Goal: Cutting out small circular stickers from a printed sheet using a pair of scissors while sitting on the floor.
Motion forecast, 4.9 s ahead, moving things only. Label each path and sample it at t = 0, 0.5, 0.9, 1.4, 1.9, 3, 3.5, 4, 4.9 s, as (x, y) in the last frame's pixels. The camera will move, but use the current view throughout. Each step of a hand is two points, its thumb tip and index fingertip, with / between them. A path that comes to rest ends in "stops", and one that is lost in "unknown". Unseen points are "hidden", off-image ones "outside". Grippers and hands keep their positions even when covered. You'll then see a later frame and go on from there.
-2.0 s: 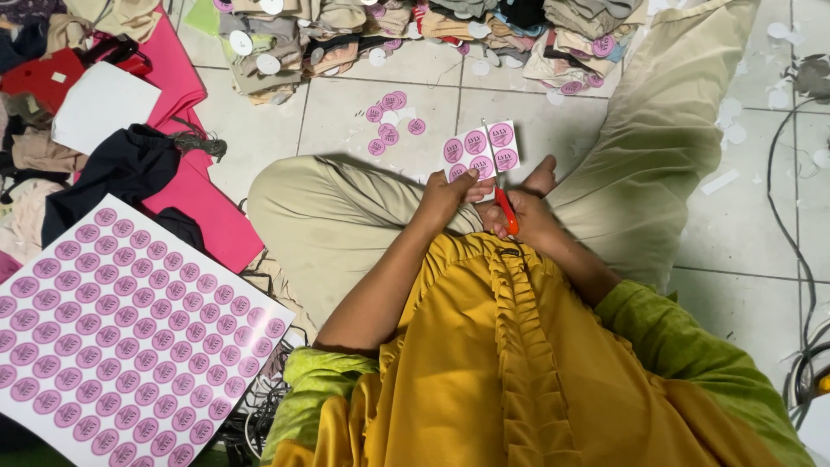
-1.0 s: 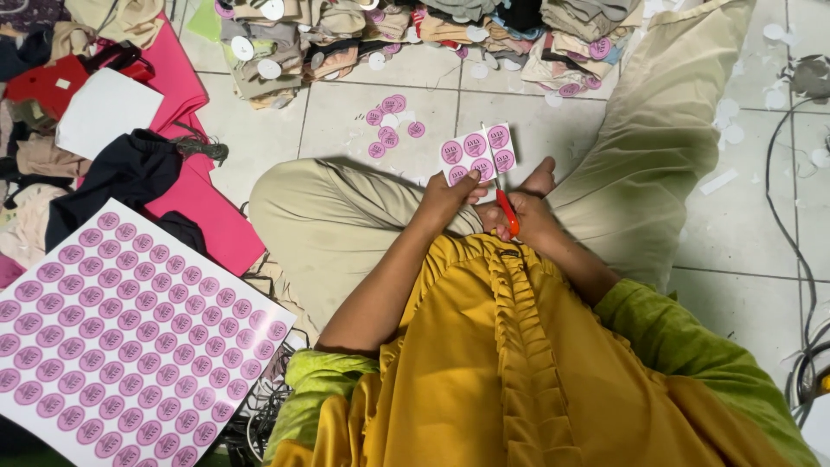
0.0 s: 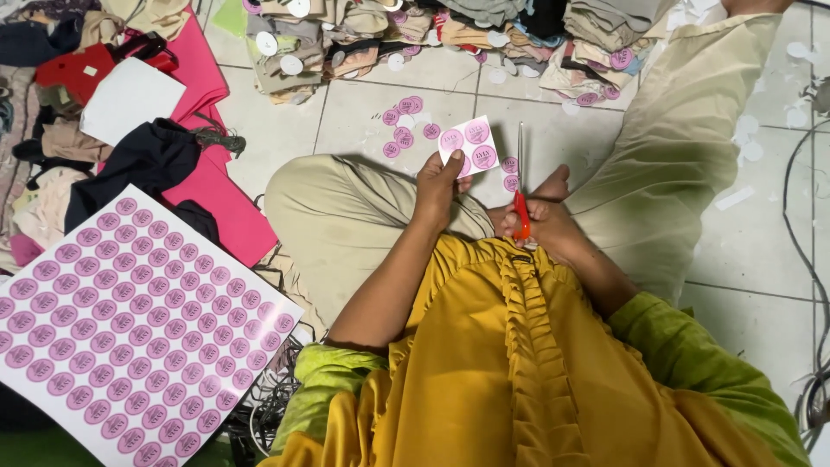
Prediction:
red-handled scissors: (520, 195) (513, 202) (501, 208) stops
small piece of pink sticker sheet: (468, 147) (466, 136) (482, 146) (486, 147) (485, 147) (483, 145) (483, 144) (482, 144) (475, 151)
left hand: (458, 150)/(460, 158) (459, 151)/(461, 155) (471, 162)/(473, 167) (475, 162)/(477, 167) (475, 162)/(476, 170) (473, 161)/(475, 168) (472, 160)/(474, 167) (473, 160)/(473, 170) (461, 153)/(465, 165)
right hand: (507, 216)/(507, 212) (504, 228)/(501, 216) (499, 235)/(493, 224) (497, 230)/(492, 220) (494, 229)/(491, 220) (490, 226)/(494, 220) stops

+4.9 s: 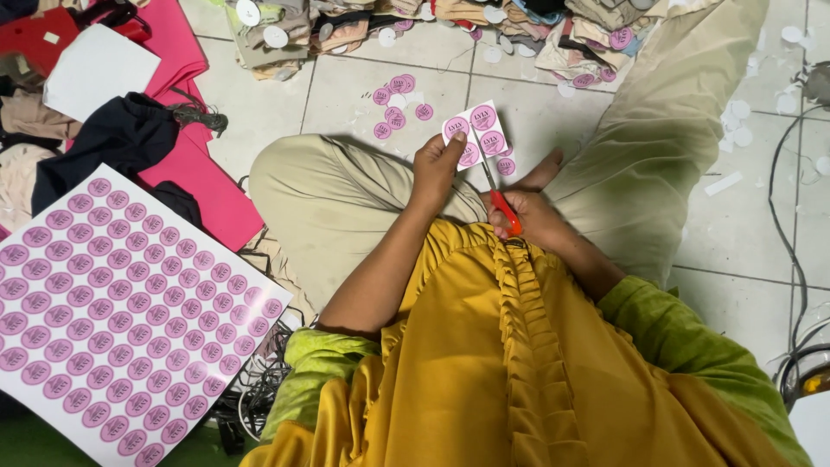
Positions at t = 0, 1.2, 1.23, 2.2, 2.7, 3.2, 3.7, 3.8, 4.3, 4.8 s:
red-handled scissors: (495, 192) (499, 187) (499, 187) (500, 188) (536, 172) (566, 174) (564, 186) (562, 191) (549, 179) (523, 182)
small piece of pink sticker sheet: (473, 135) (491, 155) (491, 155) (491, 154) (462, 144) (485, 155) (482, 159) (482, 159) (482, 159) (470, 159)
left hand: (458, 137)/(462, 150) (480, 154)/(481, 168) (479, 154)/(480, 168) (477, 156)/(479, 169) (464, 144)/(466, 149) (498, 167)/(481, 145) (535, 198)/(514, 206) (532, 200)/(512, 207) (512, 211)/(496, 212) (468, 172)/(449, 155)
right hand: (485, 216)/(490, 213) (492, 207)/(489, 206) (491, 207)/(489, 206) (487, 205)/(492, 211) (520, 183)/(523, 198) (547, 200)/(556, 199) (560, 213)/(563, 215) (561, 217)/(565, 219) (535, 203)/(544, 203) (508, 206)/(521, 209)

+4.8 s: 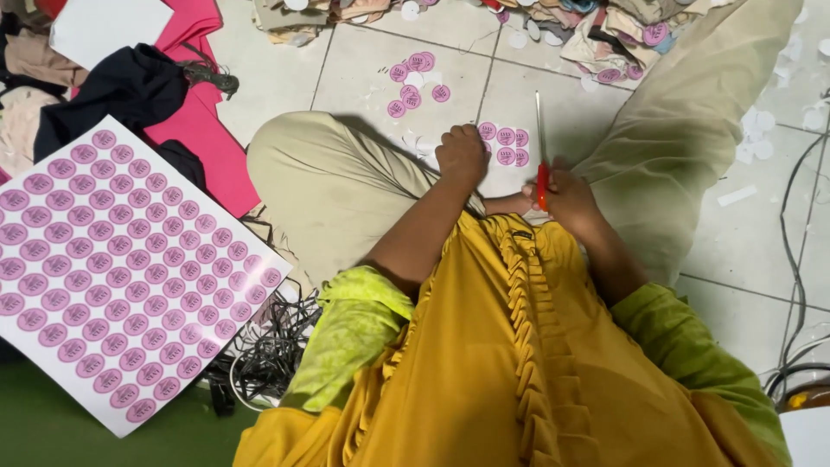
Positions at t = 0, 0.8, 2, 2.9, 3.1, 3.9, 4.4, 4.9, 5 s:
red-handled scissors: (543, 166) (542, 158) (529, 180) stops
small piece of pink sticker sheet: (486, 140) (504, 131) (515, 141) (515, 152) stops
left hand: (484, 153)/(466, 135) (493, 136)/(494, 126) (523, 139)/(520, 122) (528, 149)/(528, 146) (525, 147)/(524, 147) stops
right hand: (525, 190)/(538, 194) (525, 186)/(537, 183) (509, 223)/(509, 180) (520, 222)/(515, 186) (519, 221)/(514, 188) (517, 221)/(512, 193) stops

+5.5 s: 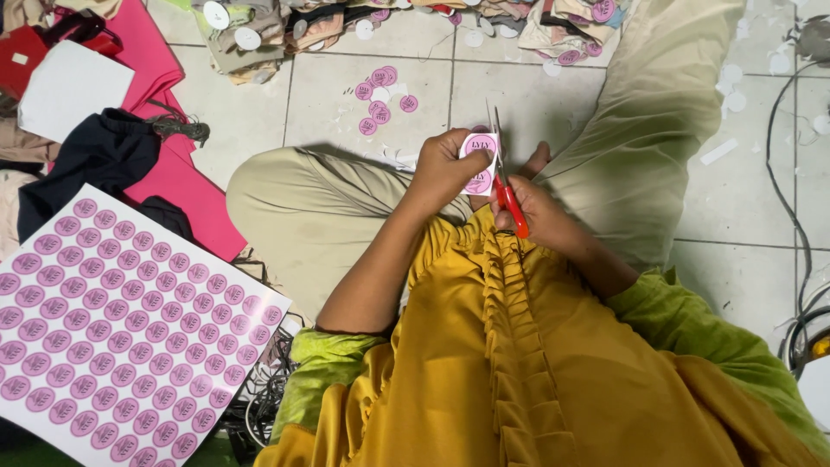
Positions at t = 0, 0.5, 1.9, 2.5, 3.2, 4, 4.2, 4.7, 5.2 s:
red-handled scissors: (502, 180) (502, 180) (505, 189) (507, 190) (533, 163) (552, 126) (544, 130) (500, 172) (501, 164)
small piece of pink sticker sheet: (479, 162) (476, 165) (464, 173) (464, 173) (466, 168) (494, 135) (498, 131) (464, 111) (475, 120)
left hand: (486, 158)/(486, 161) (483, 159)/(482, 165) (473, 173)/(462, 176) (476, 173)/(459, 179) (471, 169)/(468, 167) (487, 146)/(484, 142) (496, 148)/(495, 150) (462, 122)/(466, 134) (476, 130)/(478, 138)
right hand: (494, 224)/(491, 200) (494, 226)/(493, 204) (510, 235)/(514, 212) (508, 234)/(514, 214) (509, 196)/(517, 182) (507, 152)/(522, 138) (505, 150)/(519, 141) (480, 201)/(484, 176) (492, 193)/(480, 178)

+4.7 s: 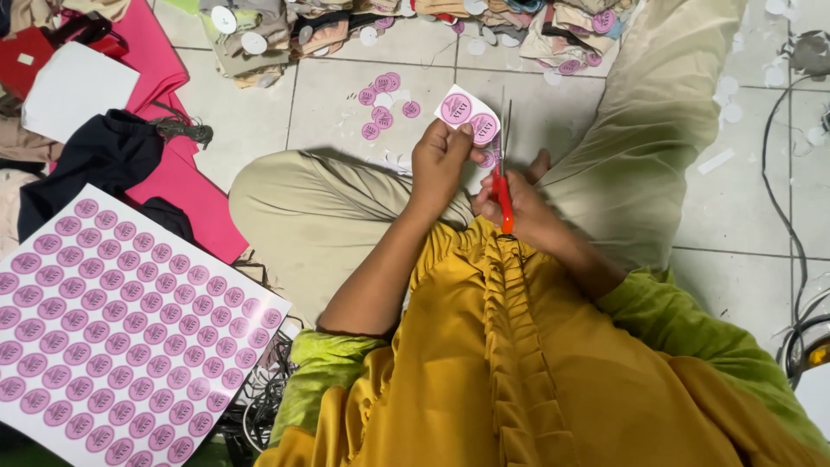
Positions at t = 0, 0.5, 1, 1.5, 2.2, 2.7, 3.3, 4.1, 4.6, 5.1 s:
right hand: (482, 206)/(486, 181) (494, 198)/(482, 183) (494, 194)/(484, 178) (496, 200)/(483, 177) (496, 203)/(485, 180) (492, 202)/(484, 183) (493, 207)/(489, 190) (496, 206)/(497, 194) (497, 211)/(501, 198) (496, 210)/(505, 196)

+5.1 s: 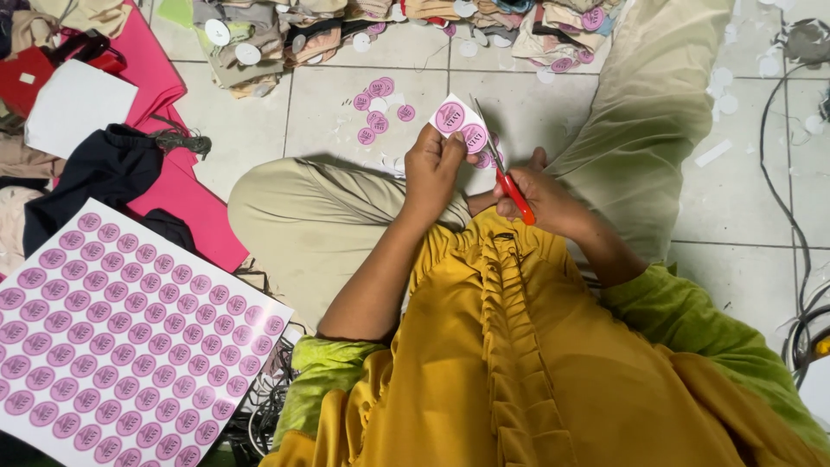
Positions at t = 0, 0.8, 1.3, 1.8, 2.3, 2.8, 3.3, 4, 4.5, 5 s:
left hand: (459, 136)/(463, 139) (456, 139)/(463, 142) (456, 141)/(459, 145) (465, 135)/(467, 138) (478, 147)/(478, 148) (482, 151)/(485, 155) (481, 149)/(483, 154) stops
right hand: (489, 209)/(499, 194) (496, 215)/(510, 202) (498, 218)/(511, 206) (494, 208)/(508, 200) (496, 212)/(486, 206) (493, 213)/(490, 203) (494, 215)/(491, 199) (491, 214)/(497, 200) stops

